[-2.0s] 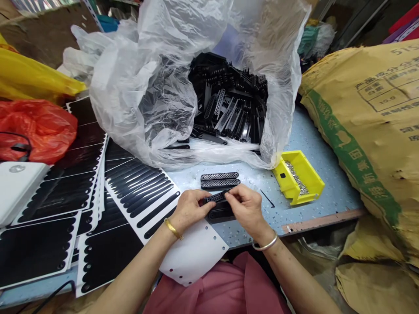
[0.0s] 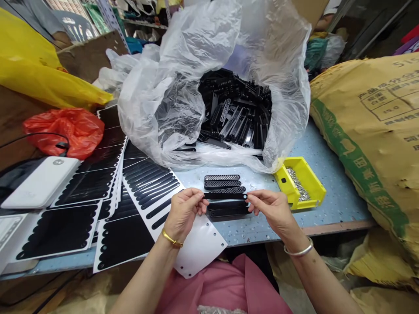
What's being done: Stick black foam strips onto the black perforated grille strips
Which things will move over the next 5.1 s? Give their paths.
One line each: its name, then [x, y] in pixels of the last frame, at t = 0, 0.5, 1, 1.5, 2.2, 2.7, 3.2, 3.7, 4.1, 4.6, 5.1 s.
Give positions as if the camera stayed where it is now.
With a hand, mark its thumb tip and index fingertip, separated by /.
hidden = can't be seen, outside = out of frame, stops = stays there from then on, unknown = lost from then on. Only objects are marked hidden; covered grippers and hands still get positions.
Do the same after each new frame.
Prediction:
left hand: [207, 193]/[204, 196] [209, 198]/[209, 194] [209, 197]/[212, 190] stops
right hand: [247, 196]/[247, 196] [257, 189]/[261, 192] [243, 187]/[247, 190] [239, 187]/[245, 190] [239, 187]/[244, 190] [240, 187]/[246, 191] stops

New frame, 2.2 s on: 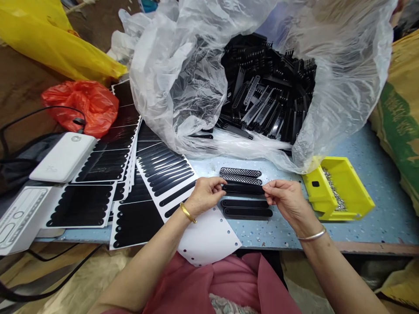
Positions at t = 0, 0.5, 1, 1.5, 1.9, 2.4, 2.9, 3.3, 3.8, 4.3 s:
black foam strip: [244, 189] [244, 189] [243, 188] [243, 188] [243, 188] [243, 188] [242, 188] [242, 188] [241, 188] [255, 187]
black perforated grille strip: [247, 192] [247, 192] [247, 192] [247, 192] [247, 192] [247, 192] [247, 192] [247, 192] [247, 192] [262, 191]
left hand: [224, 192]/[228, 186] [226, 191]/[229, 186] [225, 191]/[228, 185] [225, 185]/[228, 185] [225, 185]/[227, 186] [226, 185]/[227, 186] [227, 184]/[227, 185] [227, 184]/[227, 186] [228, 185]/[228, 185] [244, 202]/[260, 197]

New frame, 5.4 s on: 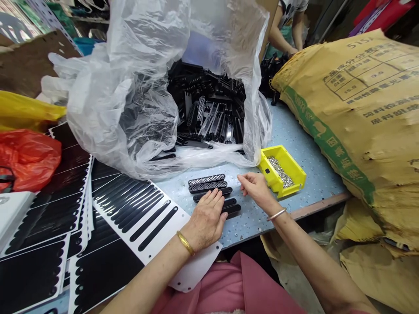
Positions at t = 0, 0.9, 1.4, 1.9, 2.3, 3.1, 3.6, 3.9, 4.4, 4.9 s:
black foam strip: [158, 229] [158, 229] [158, 229] [158, 229] [158, 229] [158, 229] [158, 229] [149, 238] [169, 215] [218, 192]
white backing sheet with foam strips: [156, 223] [156, 223] [156, 223] [156, 223] [156, 230] [153, 233] [152, 230] [149, 226] [149, 228] [148, 223]
left hand: [225, 213]/[227, 198] [217, 213]/[214, 200] [201, 194]/[192, 202] [149, 239]/[153, 242] [131, 292]/[142, 277] [125, 288]/[137, 271] [132, 258]/[134, 265] [128, 259]/[134, 260] [126, 256]/[132, 260] [133, 243]/[137, 239]
right hand: [235, 176]/[238, 184] [227, 189]/[229, 196] [225, 186]/[232, 196] [236, 183]/[240, 185] [161, 253]/[164, 246] [164, 249]/[164, 245] [155, 253]/[155, 245] [134, 255]/[141, 240] [178, 210]/[180, 205] [238, 197]/[235, 186]

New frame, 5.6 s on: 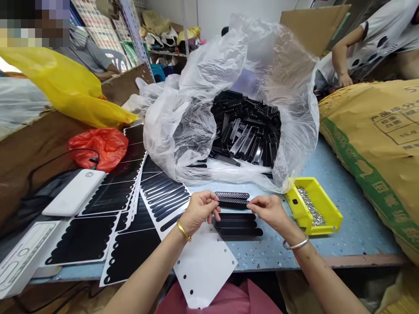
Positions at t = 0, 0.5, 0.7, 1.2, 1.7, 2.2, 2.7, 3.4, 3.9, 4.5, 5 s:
left hand: [223, 202]/[219, 202] [212, 200]/[213, 194] [214, 204]/[215, 201] [216, 207]/[219, 200] [217, 205]/[219, 201] [218, 205]/[219, 200] [218, 205]/[219, 201] [218, 205]/[219, 201] [217, 205]/[218, 201] [219, 199]/[218, 201] [219, 200]/[218, 201]

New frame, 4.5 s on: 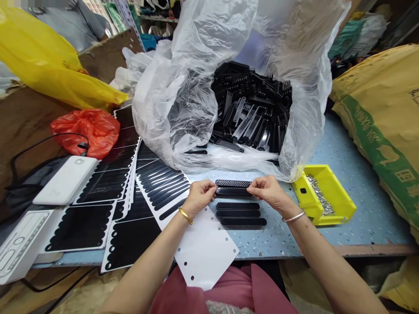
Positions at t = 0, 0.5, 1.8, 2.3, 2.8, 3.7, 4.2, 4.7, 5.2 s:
black foam strip: [232, 191] [233, 191] [233, 191] [232, 191] [232, 191] [242, 191] stops
black perforated grille strip: [233, 196] [233, 196] [233, 196] [233, 196] [233, 196] [243, 194] [244, 193] stops
left hand: [219, 187]/[219, 190] [220, 189]/[218, 190] [219, 188]/[217, 190] [219, 188]/[217, 191] [216, 185]/[217, 189] [239, 207]/[245, 197] [244, 212]/[245, 200] [243, 213]/[245, 199] [250, 214]/[249, 200]
right hand: [246, 189]/[251, 193] [247, 189]/[251, 192] [247, 188]/[250, 191] [247, 188]/[249, 193] [247, 189]/[248, 193] [246, 188]/[247, 192] [260, 180]/[262, 181] [244, 189]/[252, 195] [254, 185]/[255, 193]

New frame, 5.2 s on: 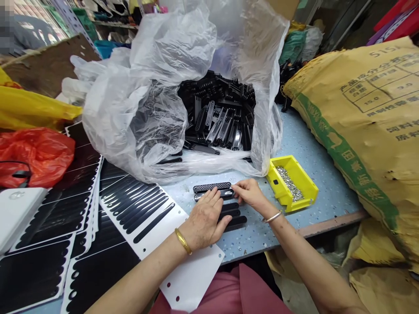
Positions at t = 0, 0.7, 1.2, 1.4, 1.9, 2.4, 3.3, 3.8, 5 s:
thin metal pick tool: hidden hidden [261, 202] [258, 203] [247, 199] [236, 198] [234, 198] [232, 197] [253, 199]
left hand: [229, 217]/[227, 202] [204, 195]/[210, 195] [220, 195]/[220, 199] [223, 196]/[221, 200] [226, 201]/[227, 201] stops
right hand: [231, 186]/[233, 194] [232, 193]/[231, 196] [260, 202]/[259, 203] [262, 204]/[260, 209] [249, 202]/[246, 201] [240, 199]/[239, 206] [237, 199]/[236, 208] [236, 198]/[235, 205] [251, 199]/[254, 203]

